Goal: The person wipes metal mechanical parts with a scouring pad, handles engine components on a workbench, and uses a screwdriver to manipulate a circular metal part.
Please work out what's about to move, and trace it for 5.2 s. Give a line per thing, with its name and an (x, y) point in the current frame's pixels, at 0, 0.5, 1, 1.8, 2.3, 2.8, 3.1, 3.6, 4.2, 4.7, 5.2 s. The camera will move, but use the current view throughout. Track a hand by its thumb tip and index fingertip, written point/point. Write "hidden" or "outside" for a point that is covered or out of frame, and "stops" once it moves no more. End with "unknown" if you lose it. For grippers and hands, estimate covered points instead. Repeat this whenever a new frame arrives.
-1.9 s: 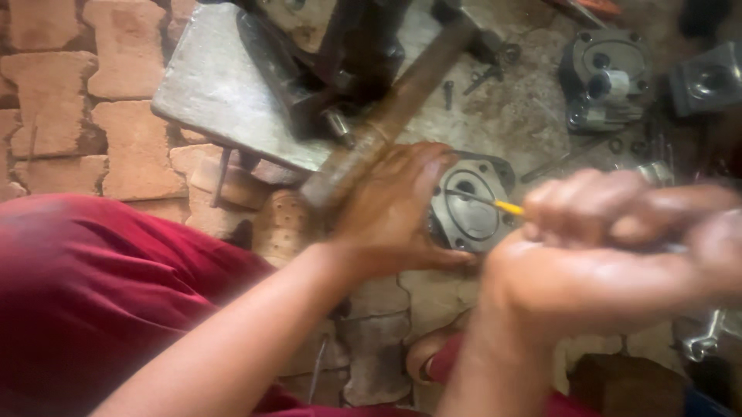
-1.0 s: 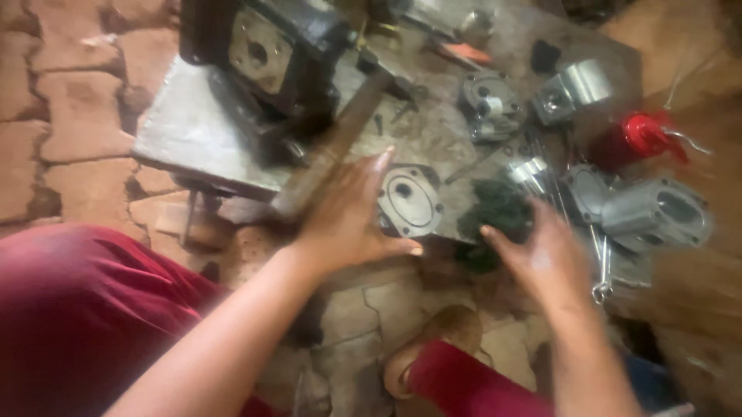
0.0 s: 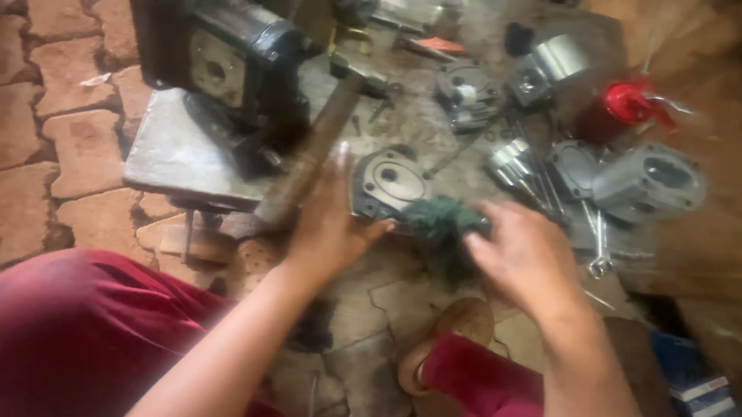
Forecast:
green-handled screwdriver with yellow neck: (475, 226) (513, 213) (469, 217) (467, 196) stops
dark green scouring pad: (443, 232) (459, 227) (433, 215) (375, 258) (364, 266) stops
aluminium pump housing with figure-eight bore: (649, 185) (649, 185) (649, 185) (649, 185) (649, 185) (657, 174) (662, 147) (571, 190) (536, 207) (570, 162) (546, 144)
left hand: (391, 226)/(343, 147) (456, 231)/(463, 195) (464, 201)/(453, 204) (411, 316)/(411, 274) (418, 324)/(421, 263) (428, 322)/(439, 273) (447, 305)/(444, 260) (494, 176)/(492, 186) (479, 271)/(441, 168) (442, 328)/(452, 310) (442, 322)/(454, 309)
right hand: (469, 236)/(474, 201) (484, 229)/(477, 198) (473, 239)/(466, 200) (462, 252)/(455, 241) (566, 208)/(576, 170) (622, 166)/(712, 156) (679, 158)/(718, 135) (608, 227)/(598, 151) (563, 207)/(546, 141) (646, 160)/(642, 96) (610, 140)/(617, 83)

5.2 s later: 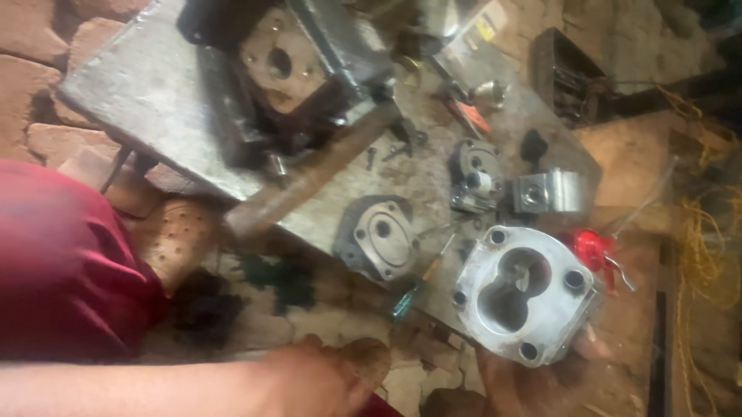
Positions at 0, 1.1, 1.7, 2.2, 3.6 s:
aluminium pump housing with figure-eight bore: (525, 295) (478, 257) (398, 241) (389, 236) (383, 235)
left hand: (337, 410)/(353, 391) (367, 400)/(365, 379) (377, 397)/(359, 373) (378, 402)/(354, 382) (365, 394)/(366, 370)
right hand: (598, 357)/(612, 284) (490, 265)/(502, 225) (388, 271)/(427, 200) (378, 264)/(412, 193) (371, 277)/(434, 183)

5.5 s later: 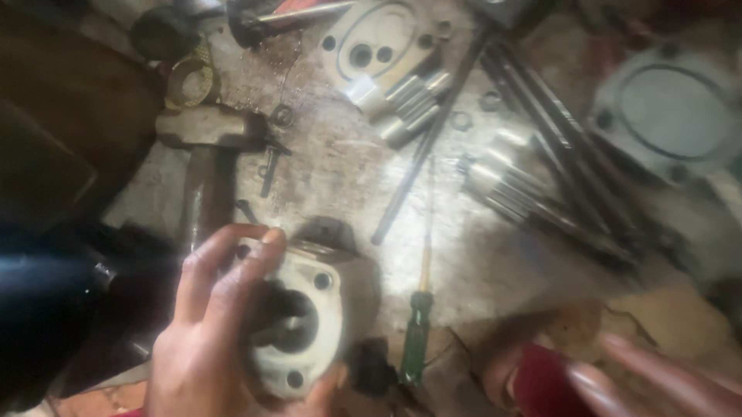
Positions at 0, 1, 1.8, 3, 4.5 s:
dark flange plate with oval groove: (325, 241) (324, 299) (261, 316) (338, 410) outside
aluminium pump housing with figure-eight bore: (299, 319) (294, 319) outside outside outside
left hand: (328, 357)/(272, 239) (227, 267)/(259, 222) outside/(39, 279) unknown
right hand: outside/(588, 345) (303, 388)/(310, 315) outside/(326, 385) outside outside/(566, 320)

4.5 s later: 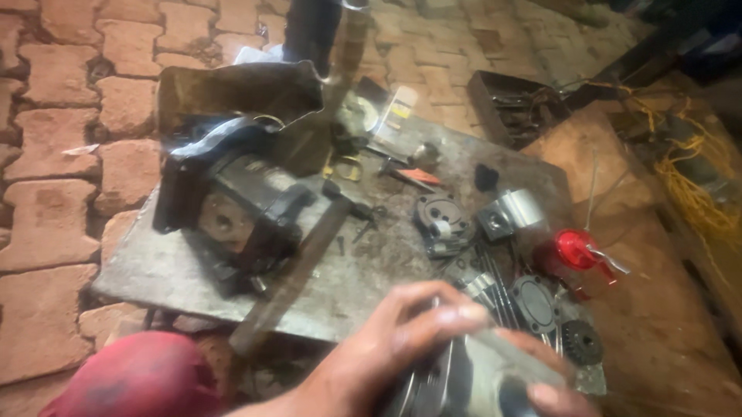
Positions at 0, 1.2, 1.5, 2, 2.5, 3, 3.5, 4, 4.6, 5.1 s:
dark flange plate with oval groove: (423, 376) (408, 372) (365, 329) (367, 328) (358, 346) (315, 353) (330, 326) (360, 311) (345, 318) (343, 313)
aluminium pump housing with figure-eight bore: (499, 380) (483, 389) (446, 354) (423, 351) (421, 343) (409, 361) (379, 399) (365, 380) (373, 357) (364, 359)
left hand: (442, 381)/(466, 314) outside/(448, 284) (369, 321)/(428, 242) (369, 268)/(448, 269) (371, 272)/(440, 255) (304, 308)/(402, 280) (344, 314)/(394, 322) (339, 302)/(359, 325) (348, 297)/(354, 305) (373, 330)/(348, 297)
right hand: (545, 381)/(501, 337) (515, 346)/(478, 305) (590, 415)/(513, 293) (522, 273)/(463, 254) (405, 373)/(446, 233) outside/(457, 311) (430, 370)/(414, 347) outside/(416, 339) (395, 357)/(370, 340) (389, 357)/(358, 347)

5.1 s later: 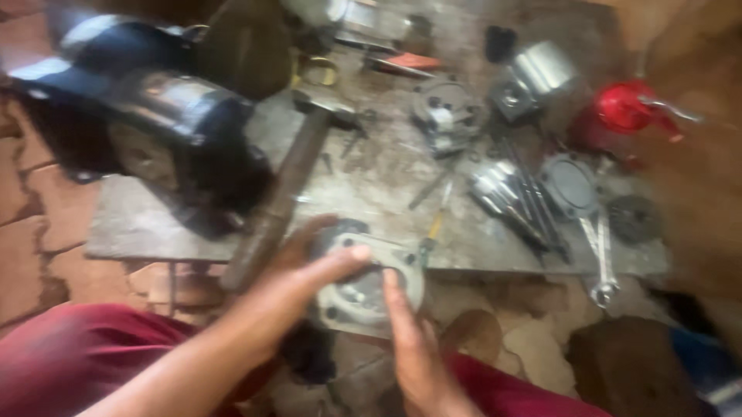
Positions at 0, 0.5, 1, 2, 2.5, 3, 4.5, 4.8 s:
dark flange plate with oval groove: (339, 237) (339, 234) (333, 235) (319, 237) (310, 239) (311, 237) (319, 237) (318, 235)
aluminium pump housing with figure-eight bore: (369, 284) (363, 282) (357, 272) (358, 277) (353, 277) (355, 277) stops
steel gear shaft with silver bushing block: (502, 197) (502, 197) (507, 192) (552, 184) (482, 228) (478, 234) (435, 267) (402, 280)
left hand: (362, 251)/(345, 220) (358, 251)/(335, 226) (353, 237)/(337, 236) (349, 237)/(326, 221) (340, 238)/(337, 231) (341, 235)/(334, 228) (351, 242)/(337, 231) (352, 242)/(336, 229)
right hand: (398, 279)/(368, 271) (375, 292)/(356, 282) (496, 208)/(521, 163) (527, 191)/(565, 149) (504, 241)/(514, 190) (490, 256)/(483, 202) (403, 296)/(468, 227) (371, 307)/(444, 232)

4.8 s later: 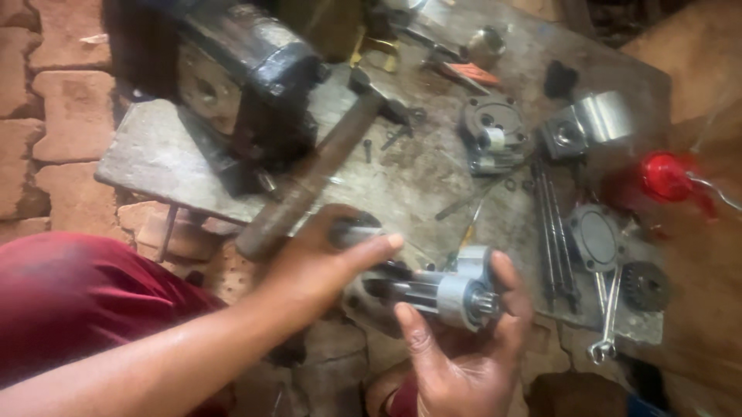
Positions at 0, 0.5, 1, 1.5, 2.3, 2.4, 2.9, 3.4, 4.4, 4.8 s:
aluminium pump housing with figure-eight bore: (383, 284) (385, 281) (384, 283) (382, 279) (379, 278) (378, 279) (376, 280) (374, 273) (370, 270) (370, 267)
steel gear shaft with silver bushing block: (441, 294) (438, 309) (424, 320) (431, 307) (423, 306) (422, 306) (413, 302) (406, 299) (395, 301) (398, 297)
right hand: (403, 314)/(499, 258) (397, 330)/(496, 259) (409, 349)/(485, 284) (405, 341)/(472, 271) (399, 327)/(433, 275) (399, 325)/(430, 276) (385, 326)/(417, 273) (372, 321)/(408, 268) (360, 317)/(397, 263) (363, 316)/(403, 262)

